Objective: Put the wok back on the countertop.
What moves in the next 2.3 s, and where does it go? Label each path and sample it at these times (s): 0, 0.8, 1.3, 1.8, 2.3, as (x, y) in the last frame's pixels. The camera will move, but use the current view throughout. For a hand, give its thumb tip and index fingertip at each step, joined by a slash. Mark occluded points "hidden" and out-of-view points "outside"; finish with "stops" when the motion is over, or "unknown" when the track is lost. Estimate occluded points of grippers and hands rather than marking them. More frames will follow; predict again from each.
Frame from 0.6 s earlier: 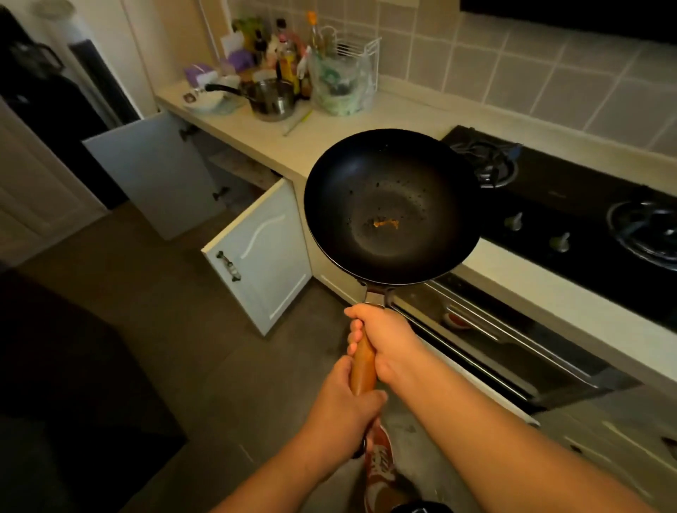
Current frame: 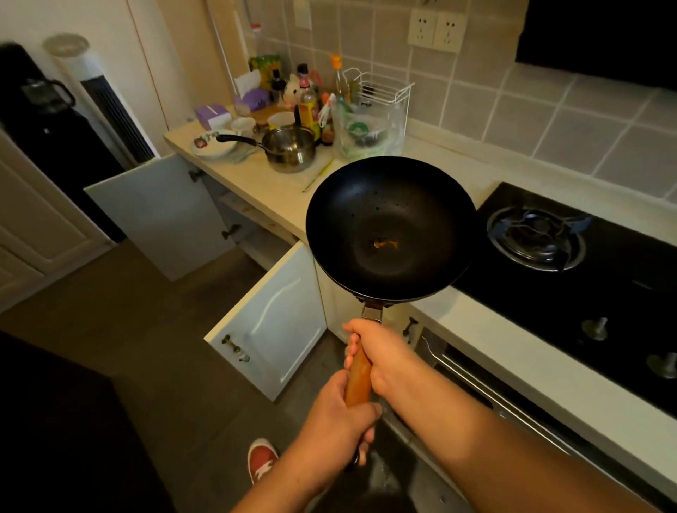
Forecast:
black wok with wooden handle: (390, 233) (361, 176) (375, 166) (390, 163) (389, 163)
left hand: (380, 413)/(375, 389) (307, 276)/(311, 272) (332, 247)/(335, 246) (345, 237)/(348, 238) (347, 229)/(350, 237)
right hand: (340, 329)/(348, 336) (318, 238)/(316, 236) (338, 218)/(337, 217) (352, 213)/(347, 212) (353, 210)/(349, 213)

